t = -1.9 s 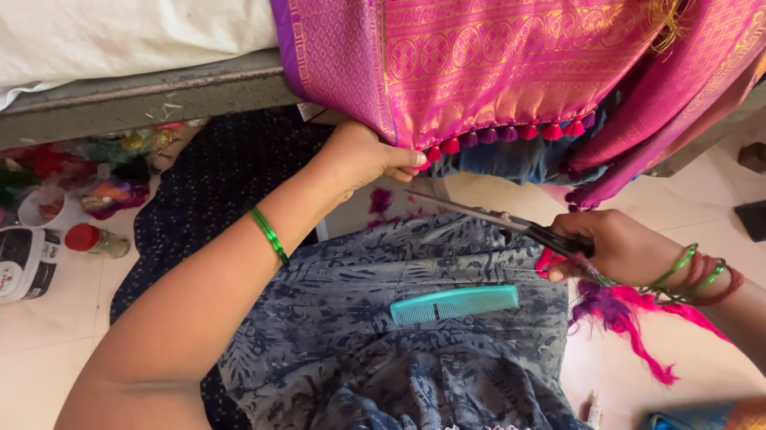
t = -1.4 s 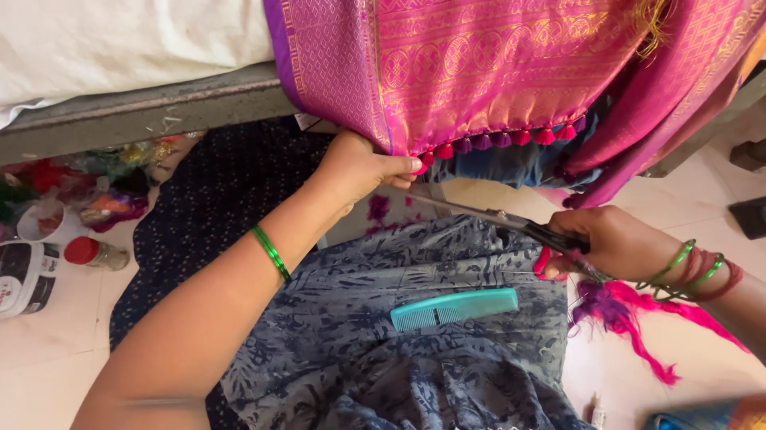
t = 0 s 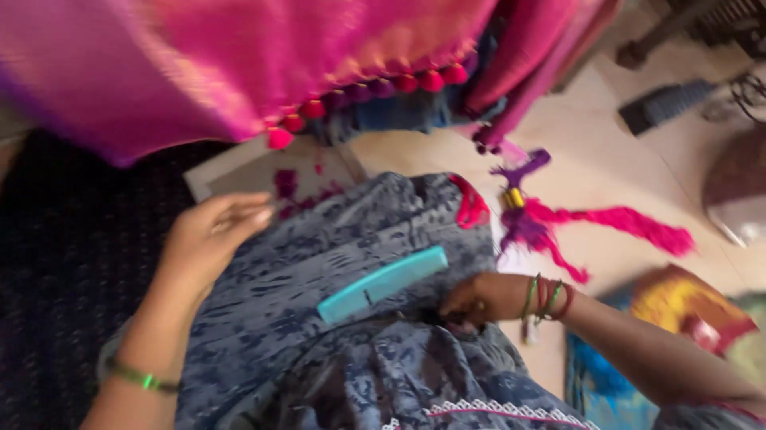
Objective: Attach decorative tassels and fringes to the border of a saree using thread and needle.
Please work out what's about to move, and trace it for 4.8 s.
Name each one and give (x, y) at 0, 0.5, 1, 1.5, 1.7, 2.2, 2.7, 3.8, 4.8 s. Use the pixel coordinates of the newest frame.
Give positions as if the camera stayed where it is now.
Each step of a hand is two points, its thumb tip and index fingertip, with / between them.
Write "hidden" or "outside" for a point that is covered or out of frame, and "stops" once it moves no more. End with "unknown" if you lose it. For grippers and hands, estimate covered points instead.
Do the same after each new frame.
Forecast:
turquoise comb: (383, 283) (383, 283) (383, 283) (383, 283) (383, 283) (383, 283) (383, 283) (456, 222) (456, 235)
purple thread bundle with needle: (524, 167) (524, 167) (522, 152) (567, 120) (419, 202) (187, 309) (73, 351) hidden (416, 266)
pink thread bundle with needle: (469, 203) (469, 203) (469, 203) (469, 203) (469, 203) (469, 203) (453, 213) (192, 364) (192, 364)
left hand: (265, 218)/(266, 201) (228, 279)/(232, 270) (231, 284)/(236, 277) (267, 269)/(275, 261) (323, 263)/(325, 237) (61, 336)/(64, 301) outside (161, 278)/(174, 266) (376, 294)/(382, 298)
right hand: (465, 330)/(443, 314) (546, 145)/(543, 143) (548, 144)/(545, 141) (584, 123)/(579, 113) (439, 199)/(439, 183) (391, 238)/(390, 230) (419, 255)/(412, 252) (483, 237)/(487, 233) (475, 262)/(487, 262)

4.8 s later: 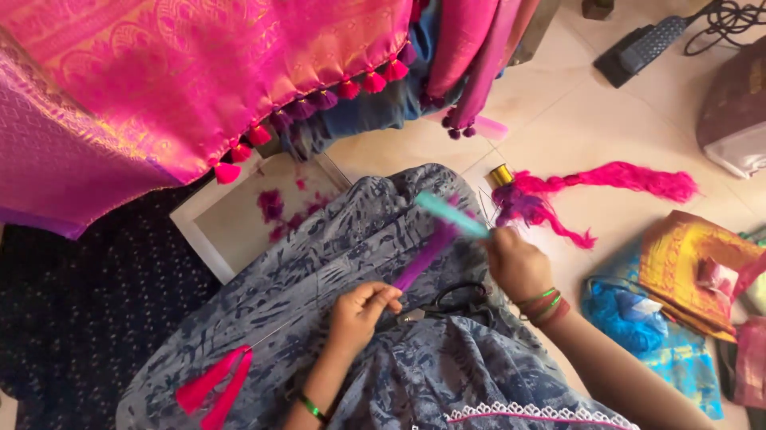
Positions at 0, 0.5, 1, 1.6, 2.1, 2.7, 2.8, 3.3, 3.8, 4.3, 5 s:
black-handled scissors: (433, 311) (433, 311) (433, 311) (433, 311) (433, 311) (433, 311) (433, 311) (433, 311) (433, 311) (433, 311) (491, 293)
turquoise comb: (461, 219) (484, 213) (444, 274) (444, 258) (458, 214) (365, 334) stops
pink and gold saree: (227, 66) (227, 66) (227, 66) (227, 66) (227, 66) (227, 66) (227, 66) (227, 66) (264, 62) (274, 62) (266, 68)
purple thread bundle with needle: (425, 257) (407, 261) (411, 260) (402, 259) (366, 270) (214, 362) (185, 405) (414, 240) (466, 208) (428, 225) (415, 244)
left hand: (389, 291)/(396, 294) (370, 302)/(377, 303) (367, 306)/(374, 308) (366, 309)/(371, 308) (326, 307)/(334, 307) (319, 316)/(315, 304) (326, 317)/(316, 296) (300, 285)/(290, 282) (231, 165)/(244, 149) (258, 152)/(263, 134) (231, 172)/(249, 170)
right hand: (485, 242)/(497, 241) (504, 229)/(515, 226) (479, 278)/(475, 268) (483, 267)/(478, 259) (490, 237)/(489, 229) (332, 307)/(315, 295) (319, 307)/(305, 301) (592, 115)/(565, 124) (543, 126)/(538, 132) (415, 249)/(410, 237) (534, 308)/(505, 291)

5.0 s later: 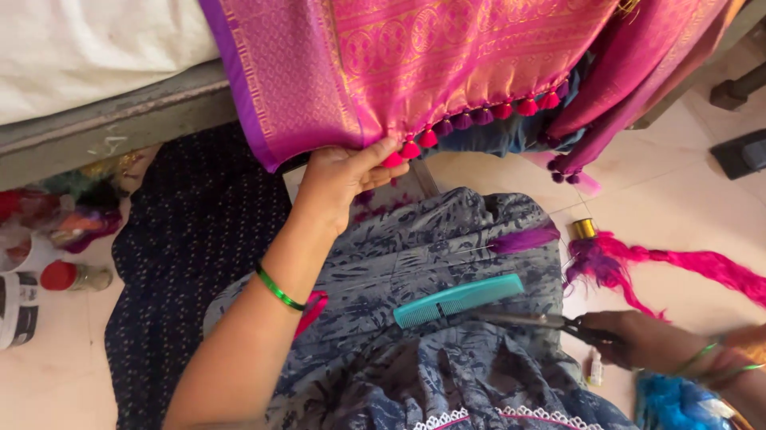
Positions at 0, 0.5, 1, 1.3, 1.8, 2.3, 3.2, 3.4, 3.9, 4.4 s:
black-handled scissors: (557, 324) (518, 229) (523, 223) (522, 218) (526, 219) (586, 220) (565, 165) (566, 164) (563, 206) (509, 337)
pink and gold saree: (431, 60) (441, 58) (440, 37) (448, 30) (448, 28) (430, 29) (442, 46) (448, 48) (438, 50) (427, 83)
left hand: (385, 138)/(393, 141) (409, 159)/(406, 146) (404, 154)/(402, 146) (404, 153)/(404, 145) (399, 154)/(399, 141) (380, 128)/(391, 124) (429, 145)/(428, 147) (428, 150)/(426, 138) (420, 148)/(416, 135) (388, 139)/(397, 133)
right hand: (599, 352)/(572, 327) (543, 283)/(552, 261) (544, 281)/(559, 252) (542, 271)/(554, 247) (541, 275)/(560, 245) (618, 276)/(612, 246) (623, 210)/(634, 180) (616, 215)/(614, 180) (607, 249)/(593, 222) (507, 298)/(496, 296)

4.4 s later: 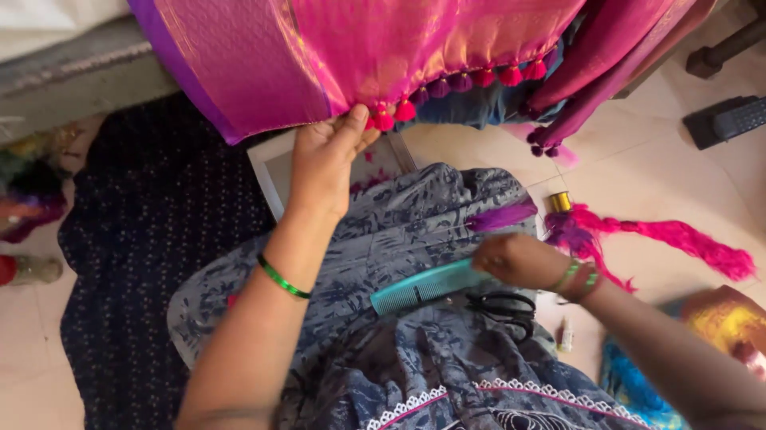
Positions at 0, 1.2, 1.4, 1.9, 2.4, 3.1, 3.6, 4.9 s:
pink and gold saree: (401, 42) outside outside outside outside outside outside outside
purple thread bundle with needle: (500, 216) (370, 189) (366, 191) (341, 191) (331, 186) (340, 185) (336, 185) hidden
left hand: (361, 108)/(371, 102) (342, 177)/(359, 191) (341, 178)/(355, 189) (336, 165)/(367, 186) (345, 150)/(359, 148) (345, 157)/(364, 158) (342, 143)/(362, 132) (280, 159)/(280, 138)
right hand: (485, 272)/(474, 270) (381, 173)/(373, 181) (381, 177)/(373, 185) (361, 180)/(357, 165) (367, 148)/(366, 137) (389, 125)/(398, 127) (388, 82)/(400, 80) outside

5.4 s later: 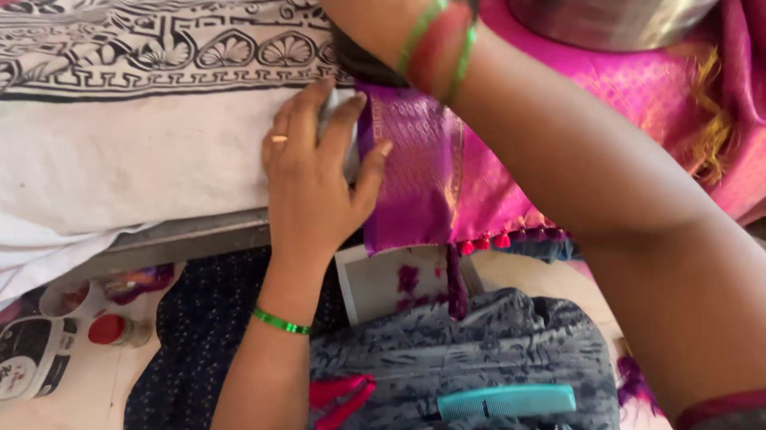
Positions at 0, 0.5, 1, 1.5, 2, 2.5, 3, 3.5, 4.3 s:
turquoise comb: (506, 401) (506, 401) (506, 401) (506, 401) (506, 401) (506, 401) (488, 348) (510, 267) (464, 392)
pink and gold saree: (533, 161) (533, 161) (544, 161) (544, 157) (528, 168) (471, 240) (505, 210) (516, 195) (523, 162)
purple thread bundle with needle: (456, 282) (456, 282) (451, 279) (475, 306) (444, 276) (456, 279) (444, 279) (441, 303) (447, 293)
round black pot: (414, 58) (388, 75) stops
left hand: (385, 147)/(357, 99) (403, 255)/(405, 250) (440, 249)/(442, 236) (436, 268)/(444, 261) (432, 268)/(441, 274) (446, 253)/(437, 228) (440, 242)/(436, 222) (444, 246)/(448, 253) (434, 276)/(447, 278)

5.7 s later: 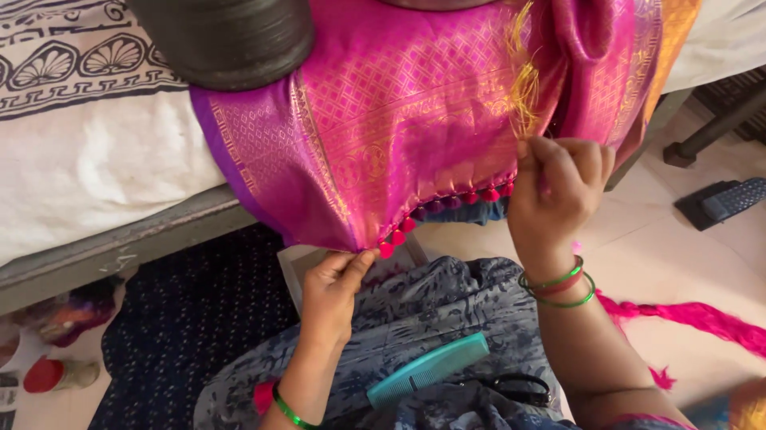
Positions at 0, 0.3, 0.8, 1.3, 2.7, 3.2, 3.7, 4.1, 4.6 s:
pink and gold saree: (431, 119) (421, 121) (427, 118) (410, 125) (418, 121) (404, 112) (400, 99) (401, 100) (405, 110)
purple thread bundle with needle: (363, 263) (399, 288) (381, 271) (370, 262) (343, 289) (349, 292) (357, 283) stops
left hand: (367, 256)/(370, 257) (369, 256)/(380, 260) (368, 254)/(380, 256) (357, 249)/(371, 250) (338, 249)/(349, 250) (350, 265)/(356, 271) (345, 269)/(356, 263) (343, 264)/(356, 258) (344, 266)/(356, 266)
right hand: (530, 143)/(535, 143) (522, 163)/(522, 156) (394, 302)/(389, 295) (562, 240)/(561, 239) (419, 278)/(405, 258) (401, 230)/(375, 177) (306, 285)/(245, 277) (296, 287)/(278, 272) (361, 268)/(333, 267)

